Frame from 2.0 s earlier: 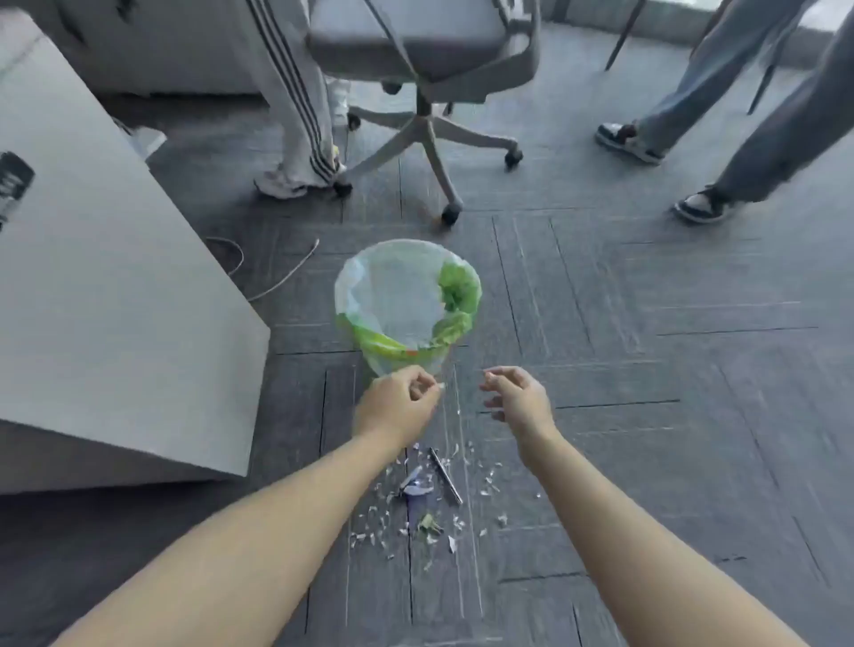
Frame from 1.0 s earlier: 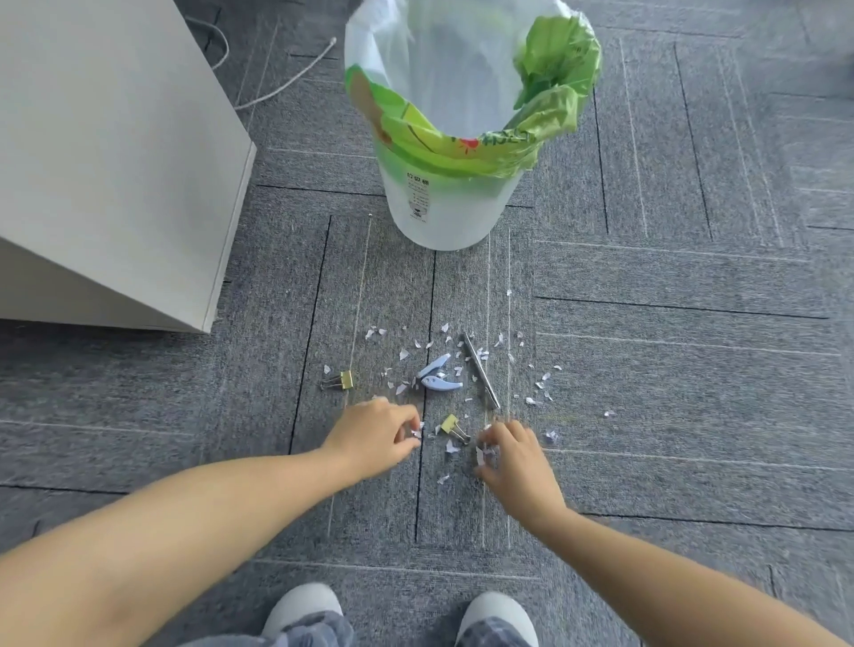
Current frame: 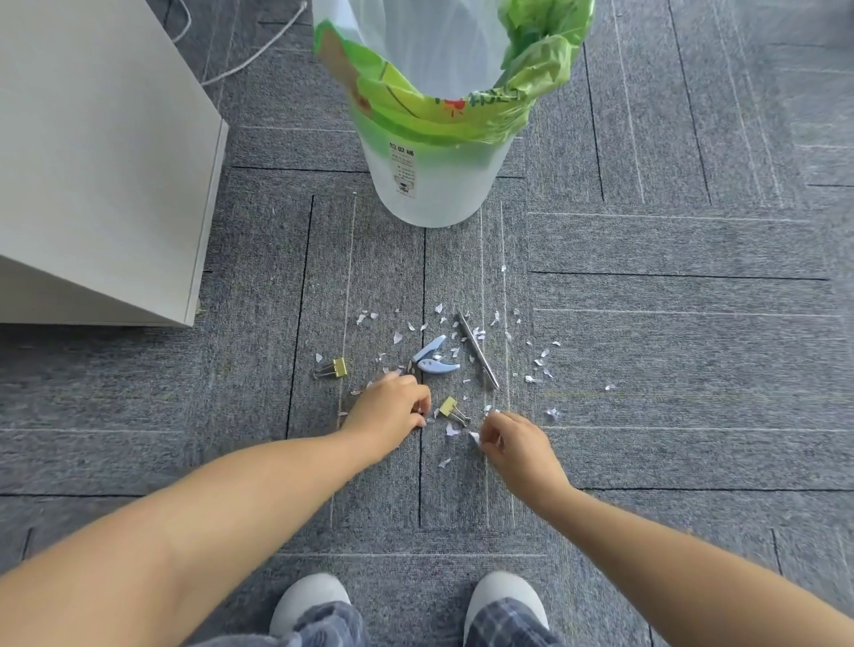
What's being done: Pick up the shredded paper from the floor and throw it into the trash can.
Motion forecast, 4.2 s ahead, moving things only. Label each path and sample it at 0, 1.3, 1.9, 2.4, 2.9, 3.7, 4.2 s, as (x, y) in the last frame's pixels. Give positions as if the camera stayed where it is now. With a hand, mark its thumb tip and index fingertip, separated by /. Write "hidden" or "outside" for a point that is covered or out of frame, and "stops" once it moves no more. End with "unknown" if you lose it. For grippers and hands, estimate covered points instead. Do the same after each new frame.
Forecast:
left hand: (431, 420)/(427, 413) outside (417, 41)/(435, 0) (384, 398)/(391, 384) (371, 440)/(373, 428) (361, 419)/(356, 418) (336, 427)/(331, 427)
right hand: (486, 442)/(483, 443) outside (474, 54)/(468, 51) (450, 441)/(448, 428) (450, 450)/(449, 427) (375, 414)/(380, 412) (361, 427)/(364, 415)

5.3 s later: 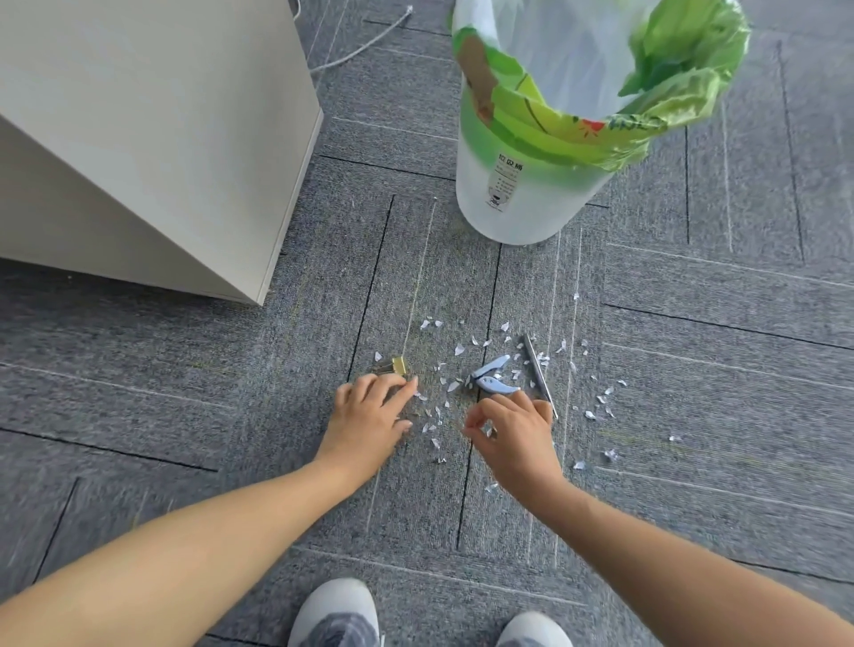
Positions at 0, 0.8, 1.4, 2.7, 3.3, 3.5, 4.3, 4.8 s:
left hand: (409, 423)/(411, 380) (457, 464)/(439, 419) (443, 436)/(440, 428) outside (485, 345)/(505, 324) (457, 430)/(474, 417) (396, 435)/(396, 425) (404, 431)/(402, 429)
right hand: (461, 426)/(467, 425) (476, 438)/(480, 435) (480, 444)/(485, 439) (627, 39)/(630, 41) (548, 387)/(550, 379) (541, 470)/(546, 459) (509, 469)/(506, 470) (489, 485)/(490, 471)

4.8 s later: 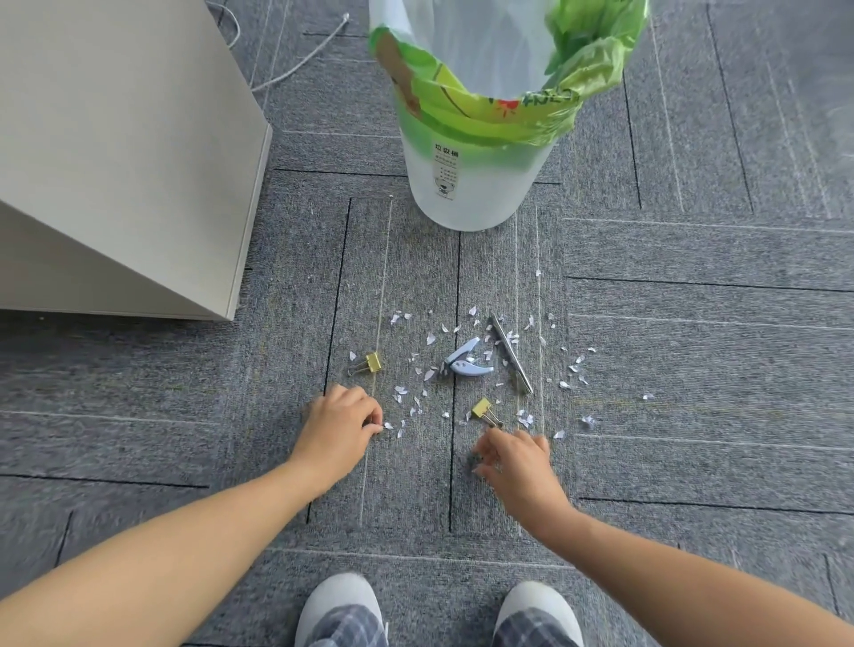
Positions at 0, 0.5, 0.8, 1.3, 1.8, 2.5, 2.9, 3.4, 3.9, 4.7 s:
left hand: (385, 424)/(383, 422) (392, 420)/(389, 419) (391, 420)/(391, 412) (395, 416)/(395, 418) outside (537, 179)/(556, 148) (544, 398)/(546, 386) (540, 421)/(532, 403) (546, 420)/(539, 405) (566, 409)/(566, 409)
right hand: (472, 464)/(472, 451) (471, 458)/(473, 458) (466, 447)/(467, 448) (463, 377)/(470, 380) outside (582, 253)/(587, 242) (594, 422)/(597, 410) (588, 418)/(593, 419) (586, 424)/(586, 423) (590, 390)/(596, 385)

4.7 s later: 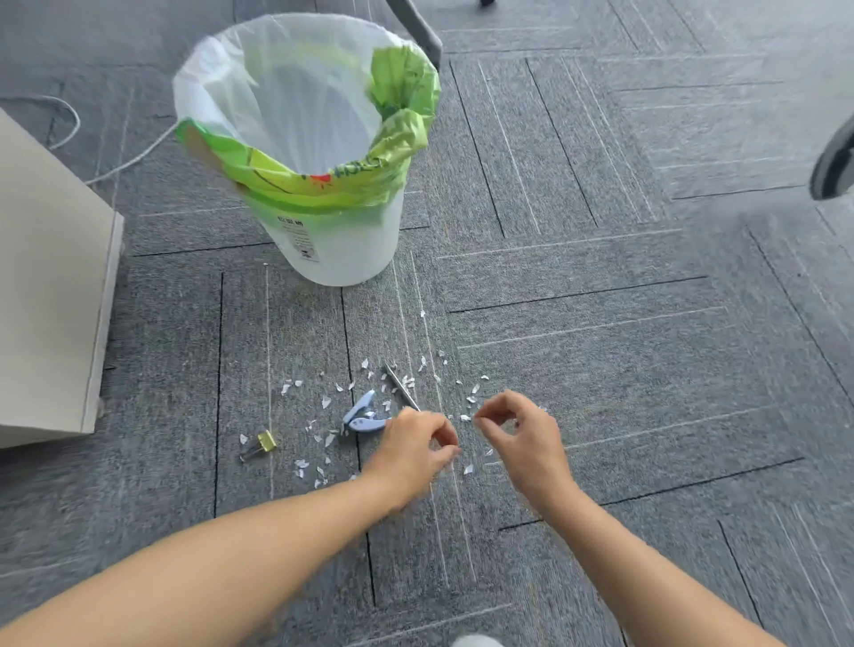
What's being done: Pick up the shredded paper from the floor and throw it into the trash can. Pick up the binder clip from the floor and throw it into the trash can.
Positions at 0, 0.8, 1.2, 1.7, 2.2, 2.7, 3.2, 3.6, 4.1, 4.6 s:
light blue hole punch: (362, 416) (362, 416) (362, 416) (362, 419) (446, 386) (520, 373) stops
silver metal pen: (402, 388) (402, 388) (402, 388) (402, 394) (401, 400) (419, 407) (443, 414) (460, 399) (427, 398) (297, 409)
left hand: (460, 446)/(458, 446) (270, 120)/(284, 104) (281, 337)/(278, 314) (330, 430)/(328, 412) (400, 383)/(411, 372) (414, 398)/(415, 390) (439, 413)/(432, 412) (449, 413)/(444, 413) (425, 412)/(418, 411) (329, 417)/(321, 413)
right hand: (476, 423)/(478, 418) (350, 107)/(329, 109) (353, 355)/(353, 349) (358, 433)/(349, 396) (438, 405)/(452, 378) (512, 382)/(528, 361) (540, 413)/(549, 402) (537, 413)/(545, 410) (536, 409)/(540, 410) (502, 427)/(508, 425)

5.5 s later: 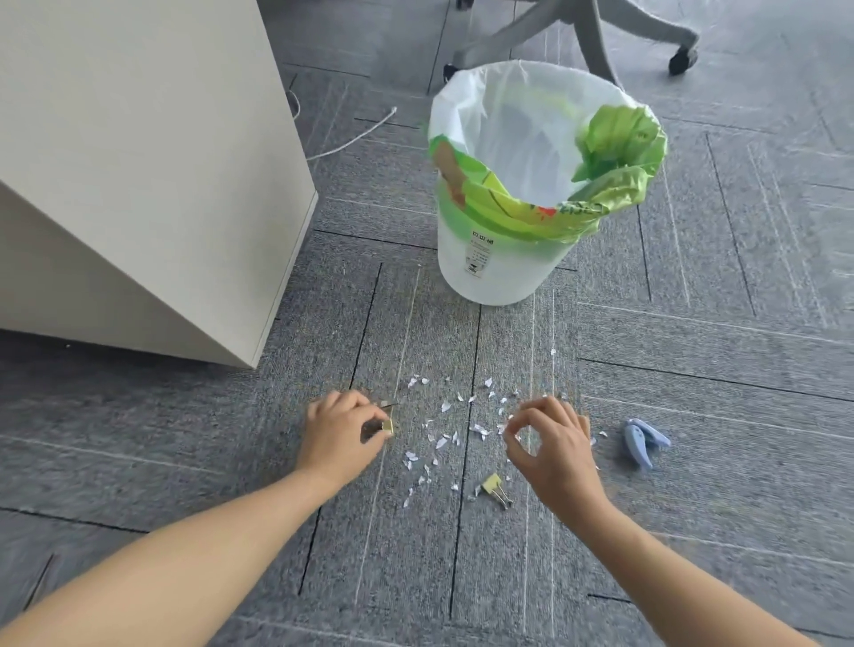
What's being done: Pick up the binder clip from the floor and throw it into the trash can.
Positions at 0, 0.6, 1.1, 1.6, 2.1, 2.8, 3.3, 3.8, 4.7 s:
left hand: (392, 430)/(389, 419) (372, 416)/(370, 403) (373, 416)/(368, 413) (450, 332)/(441, 330) (537, 158)/(528, 161) (432, 368)/(438, 358) (421, 381)/(421, 363) (424, 379)/(419, 368) (428, 383)/(423, 381)
right hand: (504, 441)/(508, 436) (500, 449)/(506, 446) (501, 449)/(507, 446) (541, 333)/(548, 330) (570, 171)/(568, 173) (511, 410)/(509, 395) (484, 421)/(486, 408) (475, 425)/(481, 414) (477, 410)/(477, 412)

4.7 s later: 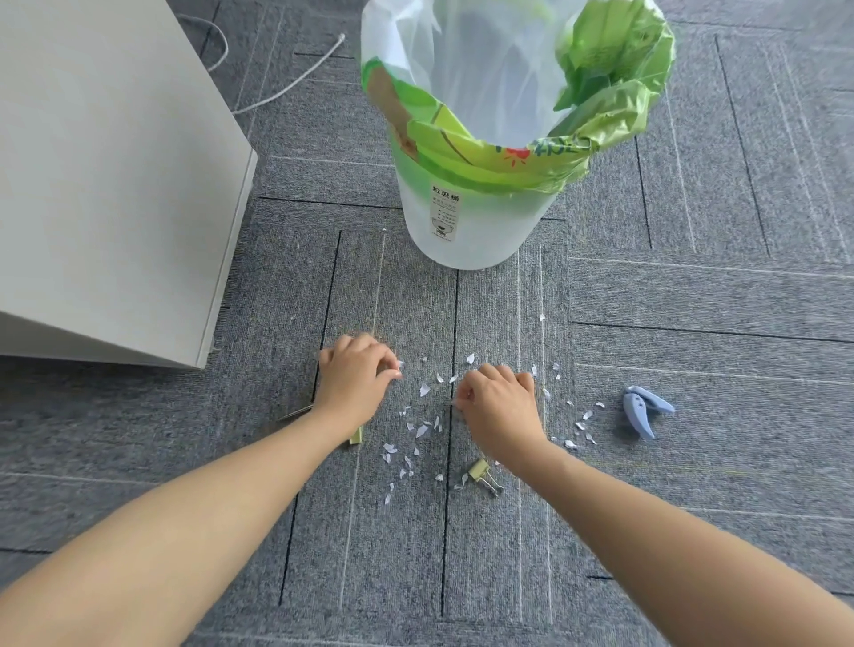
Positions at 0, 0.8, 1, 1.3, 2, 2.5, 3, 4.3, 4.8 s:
left hand: (402, 367)/(396, 364) (408, 361)/(400, 355) (409, 361)/(401, 355) (408, 361)/(401, 359) (434, 389)/(426, 385) (437, 388)/(429, 375) (435, 363)/(426, 359) (431, 321)/(424, 318) (510, 36)/(513, 29)
right hand: (459, 393)/(460, 394) (435, 376)/(439, 368) (433, 370)/(435, 366) (435, 365)/(436, 362) (454, 377)/(461, 369) (452, 378)/(456, 371) (466, 364)/(478, 352) (488, 340)/(492, 335) (537, 91)/(549, 78)

